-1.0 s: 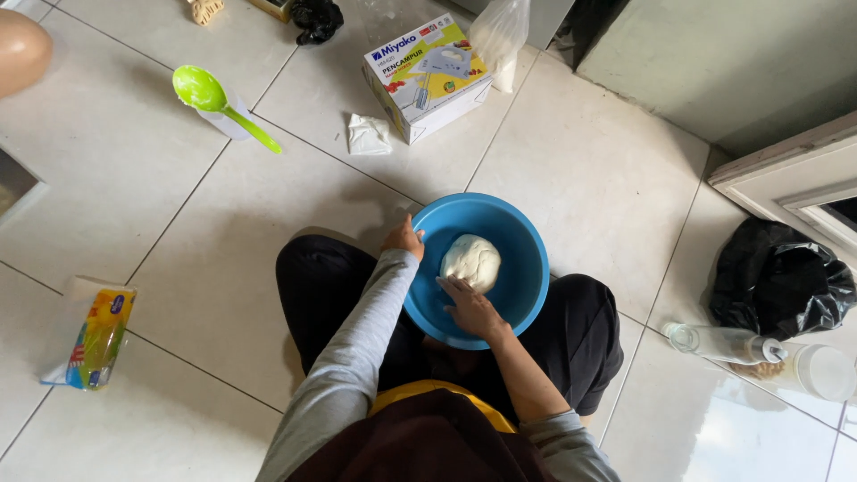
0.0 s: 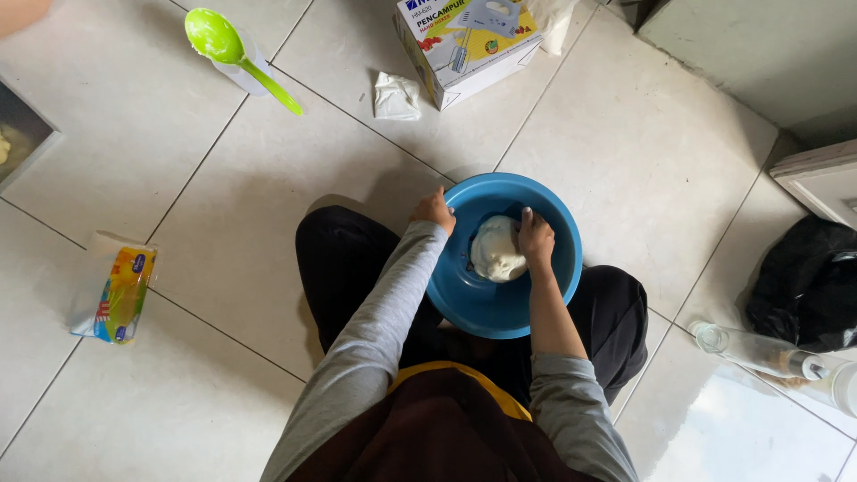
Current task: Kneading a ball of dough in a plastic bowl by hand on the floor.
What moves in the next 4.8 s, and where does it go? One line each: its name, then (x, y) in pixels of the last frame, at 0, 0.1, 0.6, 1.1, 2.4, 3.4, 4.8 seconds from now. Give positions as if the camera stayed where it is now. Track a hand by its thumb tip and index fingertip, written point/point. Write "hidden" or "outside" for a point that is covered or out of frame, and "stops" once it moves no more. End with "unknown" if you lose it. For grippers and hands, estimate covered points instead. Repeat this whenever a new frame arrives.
ball of white dough: (497, 249) (493, 254) (487, 264) (491, 287) (510, 289) (490, 243) (482, 266)
left hand: (452, 207)/(440, 189) (452, 207)/(441, 189) (452, 208)/(440, 189) (450, 209)/(437, 190) (448, 213)/(438, 192) (444, 219)/(428, 202) (440, 223)/(426, 209)
right hand: (524, 210)/(523, 218) (510, 210)/(511, 224) (471, 238)/(478, 218) (480, 275)/(485, 283) (530, 282)/(539, 269) (477, 253)/(480, 246) (466, 273)/(471, 248)

